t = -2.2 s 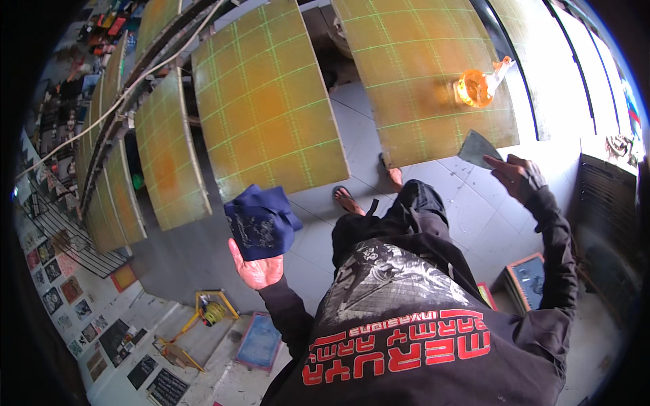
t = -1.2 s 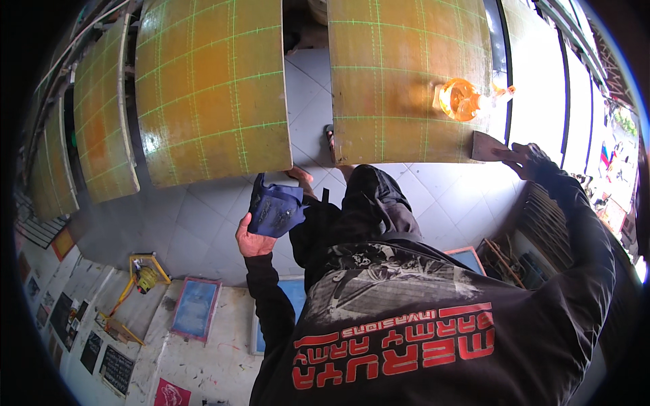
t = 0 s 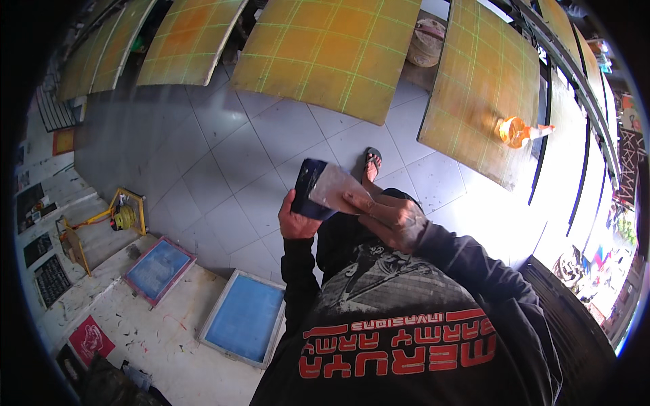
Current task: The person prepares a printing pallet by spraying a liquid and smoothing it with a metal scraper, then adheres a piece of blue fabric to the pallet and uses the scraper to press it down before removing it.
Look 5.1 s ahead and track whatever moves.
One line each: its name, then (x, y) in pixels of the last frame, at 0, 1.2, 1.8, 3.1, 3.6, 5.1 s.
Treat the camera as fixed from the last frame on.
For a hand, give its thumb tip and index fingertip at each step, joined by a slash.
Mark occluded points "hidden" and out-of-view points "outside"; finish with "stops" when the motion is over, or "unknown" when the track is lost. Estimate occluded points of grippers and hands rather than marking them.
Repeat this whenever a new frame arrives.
navy blue cloth: (308, 190) (284, 172) (286, 121) (192, 22) (188, 37) (225, 15)
metal scraper: (342, 193) (343, 184) (332, 116) (423, 38) (374, 62) (416, 62)
left hand: (291, 190)/(311, 176) (250, 180)/(271, 159) (259, 124)/(287, 100) (154, 35)/(176, 15) (157, 50)/(176, 30) (190, 18)/(213, 6)
right hand: (370, 220)/(353, 195) (376, 195)/(362, 215) (344, 156)/(352, 116) (422, 46)/(425, 47) (377, 90)/(375, 66) (414, 71)/(416, 70)

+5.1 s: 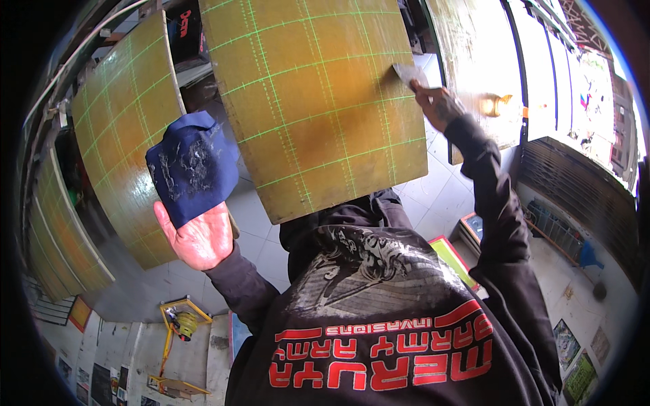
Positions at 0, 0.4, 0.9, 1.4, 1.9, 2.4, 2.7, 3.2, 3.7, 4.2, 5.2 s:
navy blue cloth: (193, 167) (218, 213) (258, 256) (315, 293) (353, 290) (353, 283) (359, 279) (364, 286) (367, 291) (369, 314) (366, 316)
metal scraper: (410, 77) (410, 31) outside outside outside outside (368, 9) (377, 46) (385, 90) (394, 228) (405, 6)
left hand: (157, 209)/(166, 171) (199, 264)/(192, 226) (251, 302)/(238, 273) (320, 332)/(304, 313) (371, 295)/(352, 318) (372, 286)/(355, 306) (376, 293)/(360, 304) (378, 292)/(364, 301) (380, 296)/(368, 305) (384, 313)/(374, 325) (372, 335)/(367, 332)
right hand: (417, 94)/(412, 84) outside outside outside outside outside (374, 8)/outside (384, 52)/(364, 18) (393, 100)/(375, 65) (407, 230)/(389, 208) (425, 11)/(420, 10)

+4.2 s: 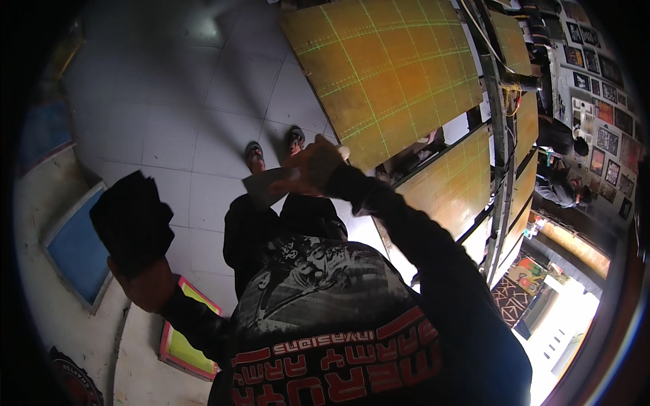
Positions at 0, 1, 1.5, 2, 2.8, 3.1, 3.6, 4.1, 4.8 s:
navy blue cloth: (132, 221) (142, 195) (175, 203) (212, 201) (201, 235) (204, 234) (208, 222) (196, 244) (197, 240)
metal scraper: (268, 187) (462, 126) (475, 105) (465, 90) (451, 90) (456, 93) (458, 96) (454, 97) (412, 109)
left hand: (144, 243)/(118, 242) (111, 229)/(118, 207) (141, 242)/(149, 213) (180, 240)/(189, 209) (192, 274)/(184, 244) (186, 274)/(177, 251) (179, 266)/(181, 233) (182, 289)/(170, 263) (181, 284)/(178, 258)
right hand: (279, 199)/(287, 172) (465, 139)/(462, 139) (479, 110)/(486, 110) (467, 94)/(477, 83) (453, 94)/(463, 81) (455, 92)/(467, 86) (459, 100)/(467, 86) (451, 100)/(462, 94) (417, 113)/(426, 96)

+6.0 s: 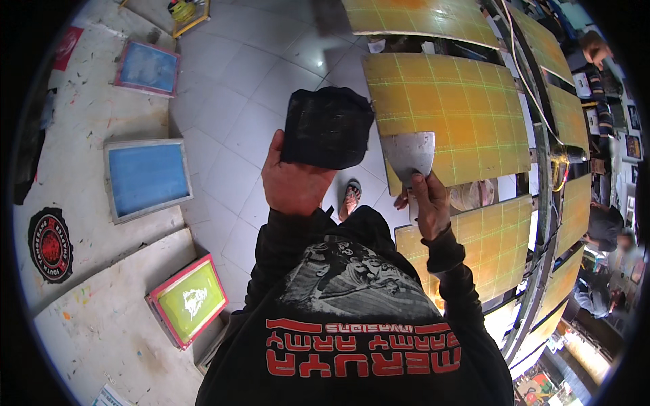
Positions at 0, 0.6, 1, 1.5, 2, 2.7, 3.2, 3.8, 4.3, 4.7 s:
navy blue cloth: (327, 128) (313, 158) (319, 179) (312, 181) (290, 190) (317, 175) (344, 173) (355, 175) (358, 173) (363, 165)
metal scraper: (410, 158) (509, 176) (495, 165) (485, 164) (490, 174) (498, 184) (457, 179) (463, 174) (488, 165) (464, 164)
left hand: (287, 135)/(319, 116) (270, 160)/(299, 143) (281, 180)/(307, 165) (271, 184)/(298, 170) (252, 193)/(273, 175) (280, 172)/(300, 163) (316, 168)/(336, 164) (338, 168)/(354, 166) (347, 168)/(359, 163) (349, 159)/(362, 155)
right hand: (417, 176)/(404, 179) (513, 178)/(514, 177) (501, 169)/(510, 166) (494, 167)/(503, 167) (494, 173)/(505, 179) (503, 187)/(496, 180) (464, 185)/(468, 176) (472, 182)/(462, 172) (498, 170)/(488, 162) (463, 166)/(479, 162)

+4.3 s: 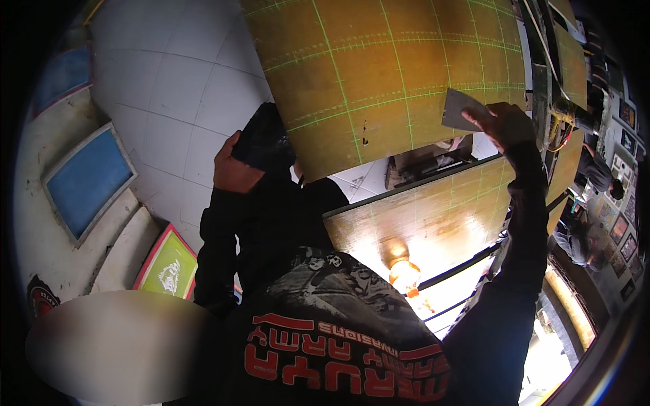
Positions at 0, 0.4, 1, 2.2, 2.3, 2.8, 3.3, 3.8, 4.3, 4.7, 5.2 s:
navy blue cloth: (265, 140) (266, 133) (265, 140) (271, 141) (274, 141) (275, 149) (282, 148) (266, 150) (236, 155) (202, 155) (301, 260)
metal scraper: (464, 112) (427, 111) (378, 115) (381, 129) (398, 128) (336, 149) (339, 149) (311, 161) (298, 167) (309, 179) (408, 207)
left hand: (247, 140)/(266, 124) (241, 134)/(264, 116) (244, 129)/(269, 118) (256, 142)/(272, 126) (257, 140)/(279, 123) (256, 149)/(285, 133) (259, 139)/(287, 131) (243, 147)/(266, 129) (205, 167)/(226, 143) (155, 166)/(174, 137) (199, 285)/(276, 287)
right hand: (480, 119)/(465, 107) (425, 117)/(451, 108) (394, 117)/(420, 104) (397, 140)/(388, 125) (399, 139)/(395, 124) (373, 155)/(360, 132) (357, 166)/(350, 141) (332, 179)/(325, 162) (308, 189)/(295, 160) (337, 205)/(323, 184) (385, 259)/(351, 218)

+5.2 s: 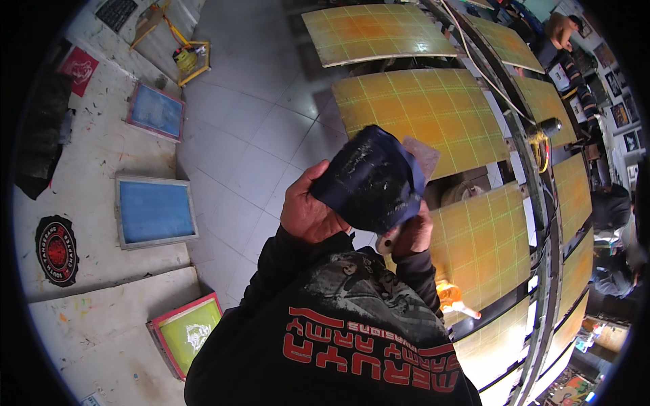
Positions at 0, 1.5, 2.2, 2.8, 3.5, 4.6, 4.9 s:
navy blue cloth: (371, 180) (399, 298) (426, 287) (461, 277) (473, 270) (419, 269) (419, 273)
metal scraper: (420, 162) (468, 237) (511, 221) (521, 210) (564, 198) (466, 225) (485, 220)
left hand: (321, 164)/(362, 163) (379, 285)/(384, 290) (406, 233)/(436, 259) (431, 246)/(463, 260) (441, 235)/(466, 236) (423, 233)/(440, 221) (413, 241)/(432, 227)
right hand: (417, 199)/(396, 185) (446, 258)/(438, 255) (488, 250)/(478, 262) (523, 229)/(532, 231) (545, 233)/(546, 218) (472, 248)/(447, 249) (464, 266)/(461, 255)

